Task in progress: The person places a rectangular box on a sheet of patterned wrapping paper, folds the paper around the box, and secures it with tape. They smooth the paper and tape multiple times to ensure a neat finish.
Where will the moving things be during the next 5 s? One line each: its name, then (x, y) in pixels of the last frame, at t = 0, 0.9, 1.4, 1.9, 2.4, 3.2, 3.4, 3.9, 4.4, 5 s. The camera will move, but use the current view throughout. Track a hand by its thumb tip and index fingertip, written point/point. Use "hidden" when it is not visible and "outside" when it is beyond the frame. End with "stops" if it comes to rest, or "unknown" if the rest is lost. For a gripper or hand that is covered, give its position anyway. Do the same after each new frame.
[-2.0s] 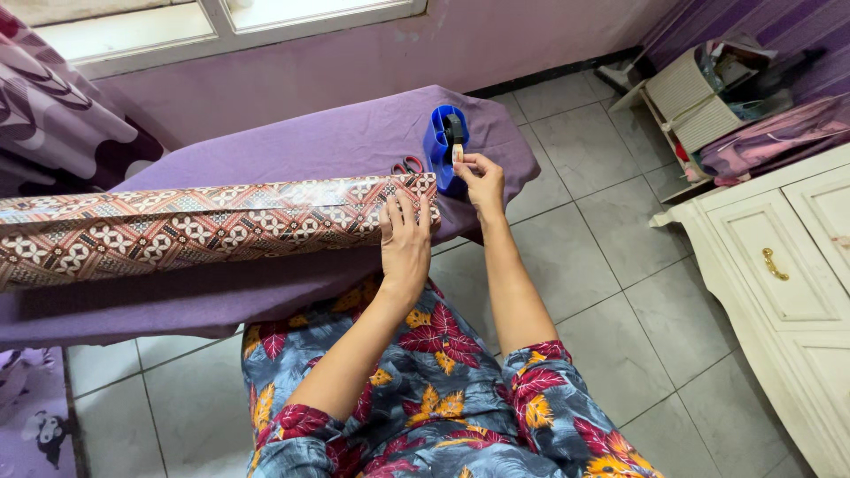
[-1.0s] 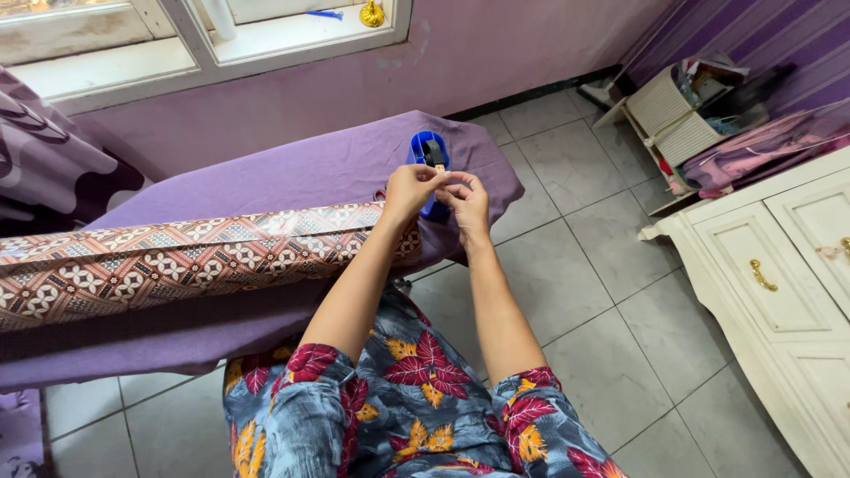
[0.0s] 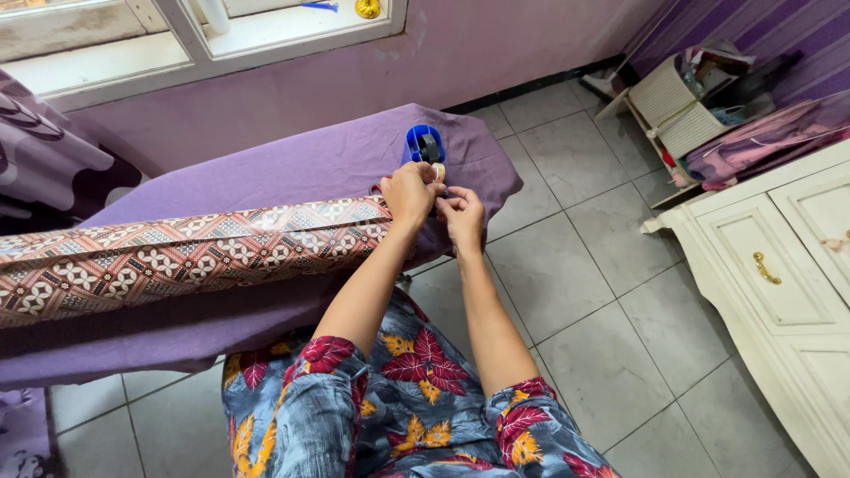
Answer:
long box wrapped in patterned paper: (202, 256) (202, 256) (202, 256) (202, 256) (200, 261) (202, 260) (202, 261) (206, 258) (180, 264) (197, 267)
strip of clear tape: hidden hidden (455, 205) (387, 209) (345, 225) (324, 218) (324, 219) (331, 221) hidden hidden
left hand: (444, 186)/(433, 176) (440, 187)/(429, 181) (429, 190)/(414, 169) (375, 267)/(322, 233) (374, 275)/(339, 231) (368, 277)/(338, 233) (371, 277)/(340, 233) (374, 278)/(348, 231) (404, 286)/(388, 238) (443, 172)/(437, 163)
right hand: (438, 198)/(448, 188) (442, 199)/(444, 187) (453, 209)/(460, 199) (389, 221)/(393, 199) (347, 238)/(339, 175) (332, 230)/(309, 185) (330, 233)/(314, 184) (332, 242)/(351, 202) (449, 191)/(452, 179) (436, 198)/(442, 190)

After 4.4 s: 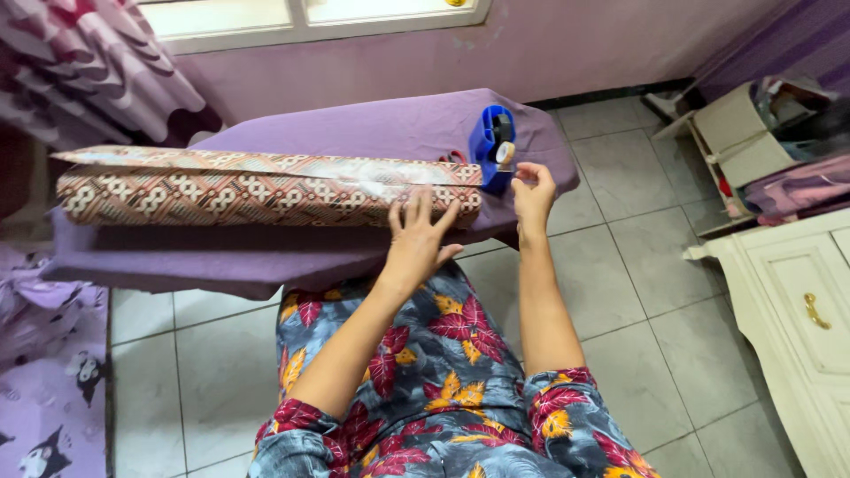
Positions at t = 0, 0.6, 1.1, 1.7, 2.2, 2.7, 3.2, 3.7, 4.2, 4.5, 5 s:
long box wrapped in patterned paper: (270, 190) (284, 195) (284, 195) (284, 195) (279, 187) (271, 196) (266, 196) (265, 196) (267, 195) (266, 194) (296, 184)
strip of clear tape: hidden hidden hidden hidden (517, 189) (463, 180) (447, 178) (442, 180) (443, 181) (447, 183) hidden
left hand: (461, 248)/(456, 200) (510, 152)/(506, 143) (513, 157)/(513, 152) (502, 171)/(511, 172) (467, 203)/(435, 169) (461, 241)/(460, 194) (448, 228)/(454, 191) (449, 227)/(453, 188) (448, 228)/(455, 195) (453, 238)/(460, 197) (393, 232)/(376, 228)
right hand: (512, 172)/(517, 161) (497, 178)/(503, 172) (505, 183)/(516, 173) (505, 185)/(511, 179) (518, 193)/(521, 184) (464, 191)/(464, 146) (449, 193)/(440, 150) (438, 196)/(439, 149) (443, 199)/(448, 171) (449, 204)/(445, 171) (444, 184)/(445, 185)

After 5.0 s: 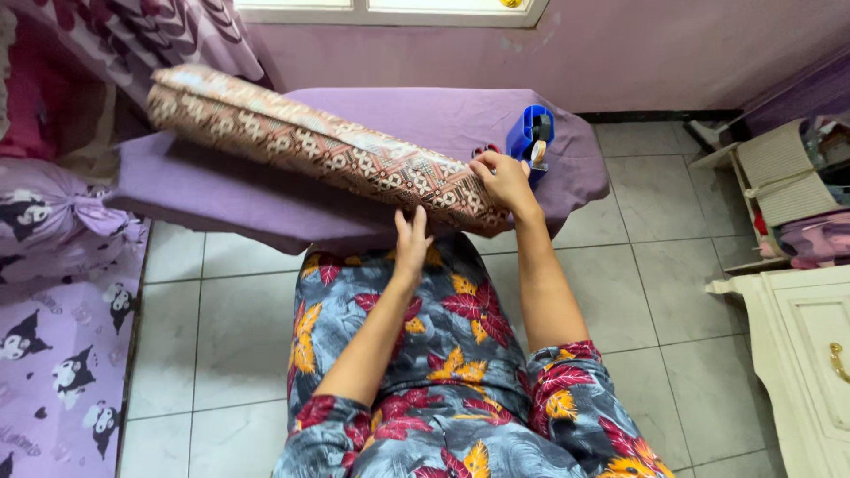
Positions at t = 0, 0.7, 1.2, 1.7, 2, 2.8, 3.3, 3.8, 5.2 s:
long box wrapped in patterned paper: (332, 149) (416, 139) (385, 135) (377, 124) (373, 127) (367, 108) (350, 82) (354, 87) (356, 89)
left hand: (418, 207)/(401, 203) (396, 222)/(409, 212) (365, 205)/(367, 198) (375, 241)/(372, 207) (377, 243)/(387, 199) (375, 212)/(393, 176) (378, 194)/(390, 164) stops
right hand: (474, 168)/(474, 169) (437, 222)/(454, 182) (428, 184)/(431, 164) (416, 237)/(428, 203) (427, 228)/(430, 202) (426, 213)/(425, 184) (386, 207)/(392, 178) (393, 225)/(402, 222) (383, 218)/(389, 206)

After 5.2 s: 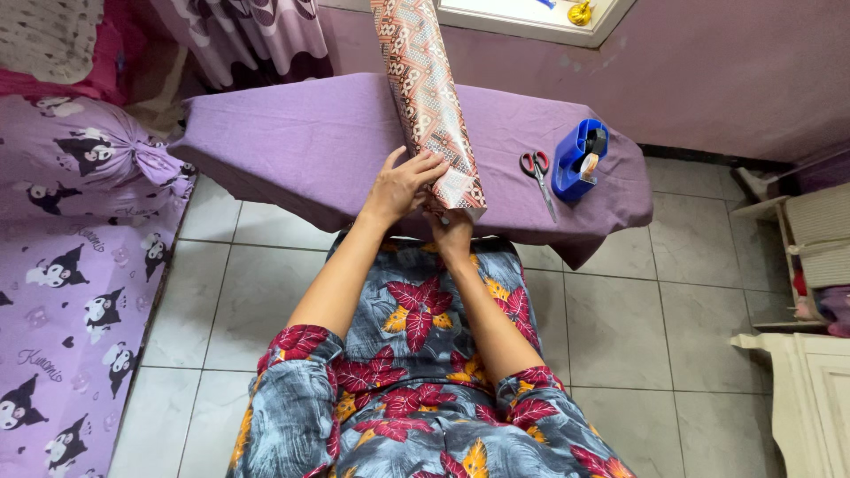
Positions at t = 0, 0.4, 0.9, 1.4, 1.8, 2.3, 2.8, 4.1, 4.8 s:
left hand: (424, 196)/(446, 164) (427, 197)/(446, 167) (437, 193)/(451, 166) (441, 188)/(456, 167) (443, 188)/(456, 169) (446, 192)/(457, 175) (431, 194)/(432, 198) (408, 210)/(417, 197) (431, 242)/(445, 209)
right hand: (425, 214)/(432, 204) (435, 206)/(444, 189) (435, 227)/(433, 205) (432, 230)/(433, 204) (435, 227)/(434, 203) (437, 220)/(430, 205) (438, 221)/(435, 211) (431, 177)/(434, 164) (428, 182)/(437, 165)

